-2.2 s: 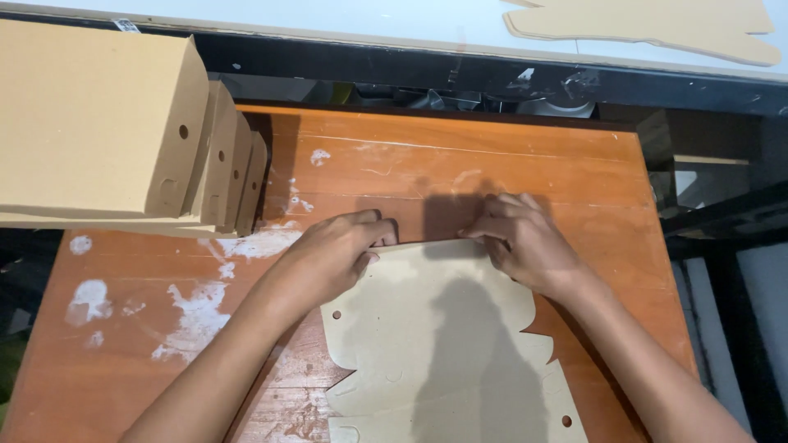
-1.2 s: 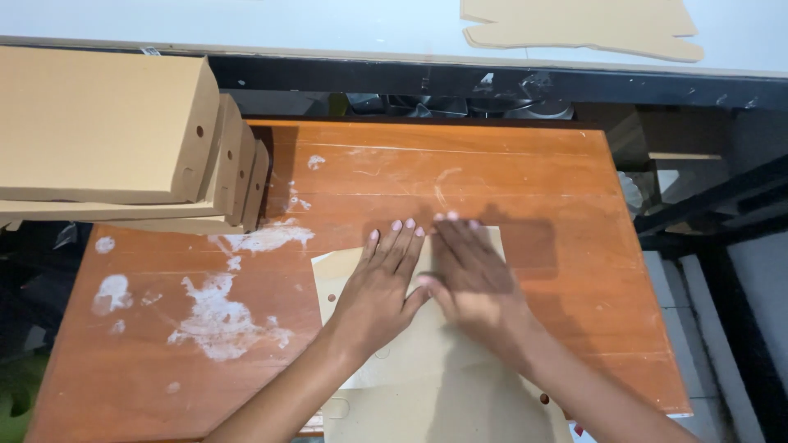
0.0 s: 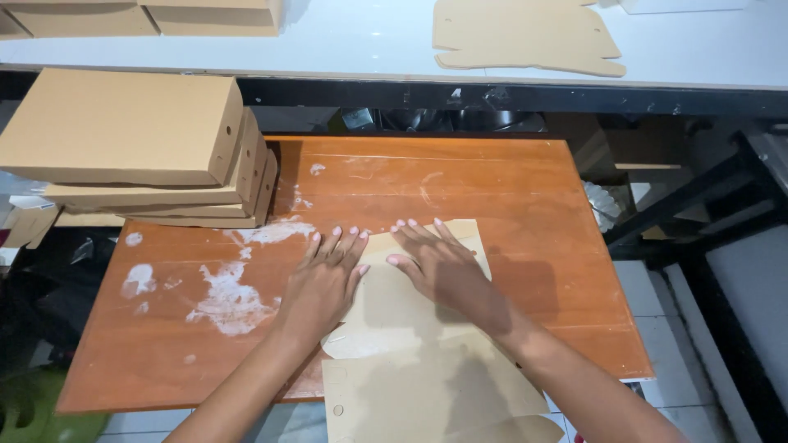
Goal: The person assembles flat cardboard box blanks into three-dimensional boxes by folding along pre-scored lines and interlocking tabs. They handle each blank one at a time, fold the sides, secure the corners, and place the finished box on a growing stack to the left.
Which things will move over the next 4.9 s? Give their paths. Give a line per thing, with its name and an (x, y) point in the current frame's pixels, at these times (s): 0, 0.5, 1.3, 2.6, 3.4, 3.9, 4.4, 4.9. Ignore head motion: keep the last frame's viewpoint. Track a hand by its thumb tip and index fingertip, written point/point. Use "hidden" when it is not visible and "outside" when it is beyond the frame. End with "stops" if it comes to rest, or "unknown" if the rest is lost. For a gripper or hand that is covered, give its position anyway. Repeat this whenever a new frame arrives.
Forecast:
flat brown cardboard box blank: (419, 345) (422, 346) (428, 322) (414, 326) (426, 331) (423, 339) (421, 346) (422, 340)
left hand: (368, 266)/(367, 234) (381, 246)/(376, 236) (359, 231)/(361, 238) (391, 356)/(397, 328) (399, 283)/(390, 282) (387, 277)/(379, 296) (387, 284)/(392, 292) (386, 277)/(391, 292)
right hand: (388, 260)/(392, 232) (421, 243)/(411, 230) (434, 205)/(433, 212) (482, 336)/(424, 301) (439, 278)/(444, 264) (435, 273)/(427, 270) (449, 283)/(440, 275) (462, 287)/(457, 274)

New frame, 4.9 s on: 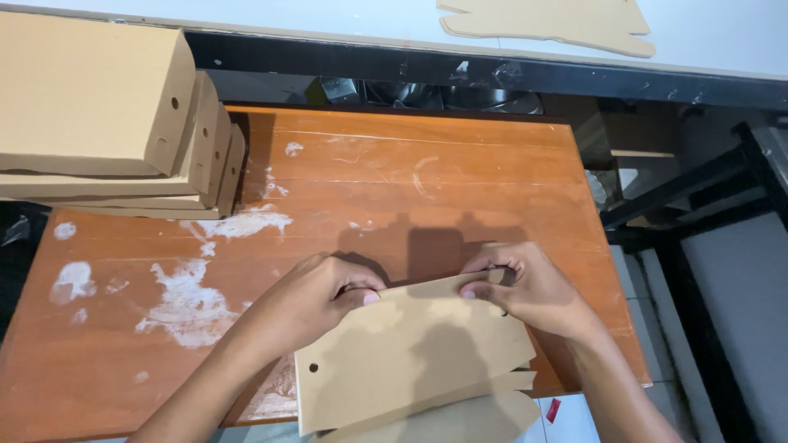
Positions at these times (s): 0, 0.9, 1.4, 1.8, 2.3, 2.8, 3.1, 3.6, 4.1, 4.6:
flat brown cardboard box blank: (415, 359) (393, 356) (402, 352) (404, 343) (417, 325) (425, 313) stops
left hand: (376, 289)/(381, 305) (427, 268)/(422, 278) (392, 279)/(392, 294) (376, 269)/(375, 283) (361, 255)/(365, 267) (345, 248)/(338, 267) (403, 283)/(396, 234) (407, 286)/(395, 231) (365, 265)/(370, 237) (412, 280)/(406, 234)
right hand: (460, 296)/(454, 281) (444, 277)/(439, 275) (451, 276)/(447, 272) (448, 266)/(447, 266) (455, 249)/(455, 250) (450, 234)/(447, 228) (452, 235)/(450, 222) (399, 283)/(410, 225) (448, 269)/(447, 231) (444, 281)/(445, 238)

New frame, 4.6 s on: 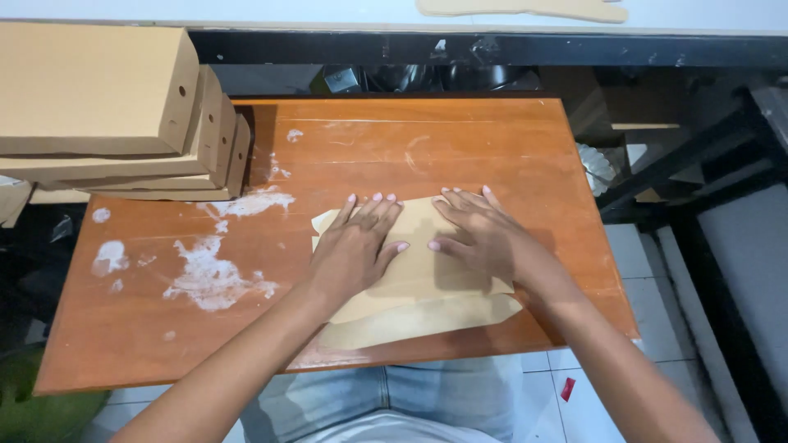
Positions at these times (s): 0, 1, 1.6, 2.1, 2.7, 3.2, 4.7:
flat brown cardboard box blank: (416, 271) (403, 258) (384, 214) (378, 210) (377, 216) (397, 234) (418, 235)
left hand: (405, 245)/(400, 204) (361, 360)/(354, 231) (297, 187)/(304, 162) (303, 189)/(304, 176) (280, 191)/(298, 151) (336, 233)/(348, 210) (297, 273)/(283, 243)
right hand: (433, 243)/(436, 206) (520, 173)/(491, 163) (399, 242)/(385, 193) (385, 299)/(374, 243) (383, 301)/(378, 253) (409, 340)/(399, 297) (352, 306)/(327, 248)

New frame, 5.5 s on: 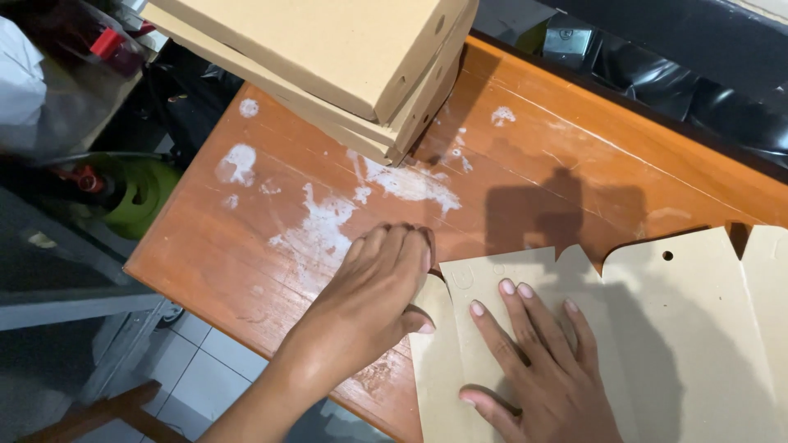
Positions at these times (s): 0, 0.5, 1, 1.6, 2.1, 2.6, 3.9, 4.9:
flat brown cardboard box blank: (609, 351) (609, 359) (613, 363) (611, 359) (609, 322) (589, 323) (570, 312) (579, 310)
left hand: (426, 330)/(421, 281) (429, 323)/(434, 288) (439, 346)/(424, 259) (425, 332)/(431, 277) (424, 318)/(444, 253) (443, 389)/(429, 354) outside outside
right hand: (460, 387)/(477, 309) (460, 389)/(475, 311) (465, 392)/(477, 313) (461, 391)/(476, 313) (483, 373)/(499, 298) outside outside outside

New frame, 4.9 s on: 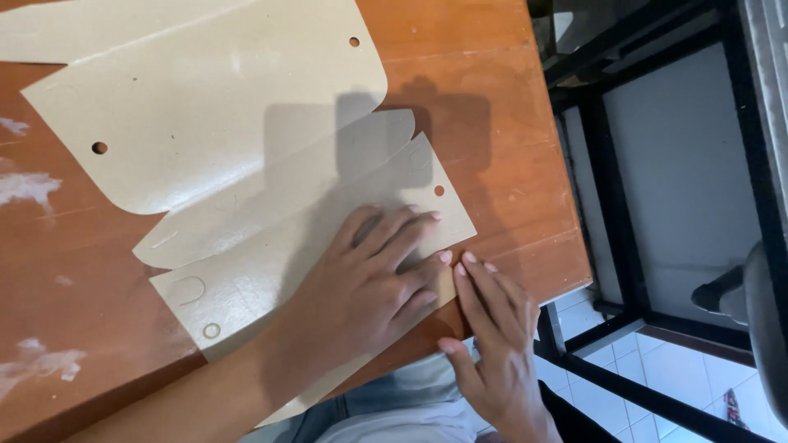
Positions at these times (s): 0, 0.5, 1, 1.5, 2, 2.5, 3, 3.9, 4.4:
flat brown cardboard box blank: (281, 194) (291, 197) (308, 198) (274, 233) (274, 213) (295, 212) (305, 204) (287, 208) (300, 210)
left hand: (442, 287)/(428, 277) (423, 307)/(439, 271) (411, 357)/(444, 276) (224, 404)/(151, 385) (185, 411)/(148, 383) (198, 409)/(152, 385) (223, 410)/(225, 383) (229, 413)/(234, 385) (211, 413)/(228, 389)
right hand: (442, 340)/(458, 268) (449, 351)/(458, 276) (406, 354)/(437, 296) (350, 418)/(293, 362) (380, 303)/(325, 308) (338, 307)/(308, 302) (328, 329)/(304, 320) (416, 255)/(345, 294) (402, 362)/(388, 357)

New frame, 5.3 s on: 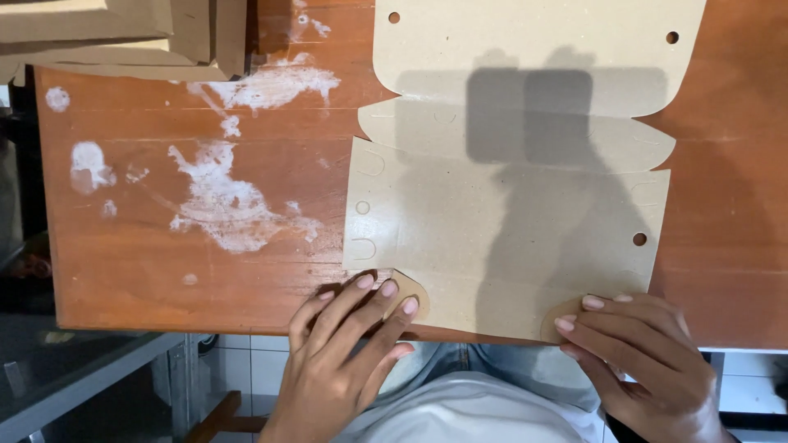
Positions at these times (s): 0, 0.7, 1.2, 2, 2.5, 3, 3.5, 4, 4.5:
flat brown cardboard box blank: (515, 148) (492, 145) (493, 153) (485, 150) (488, 146) (490, 153) (487, 154) (491, 186) (511, 186)
left hand: (412, 344)/(412, 305) (405, 343)/(409, 322) (384, 340)/(411, 325) (383, 342)/(408, 331) (396, 346)/(411, 343) (399, 346)/(410, 348) (389, 351)/(424, 334) (420, 409)/(425, 332) (364, 247)/(318, 207)
right hand: (567, 341)/(567, 329) (567, 334)/(570, 329) (565, 328)/(569, 331) (565, 326)/(567, 330) (566, 326)/(571, 326) (573, 334)/(560, 325) (541, 353)/(555, 320) (493, 322)/(487, 281) (434, 245)/(425, 169)

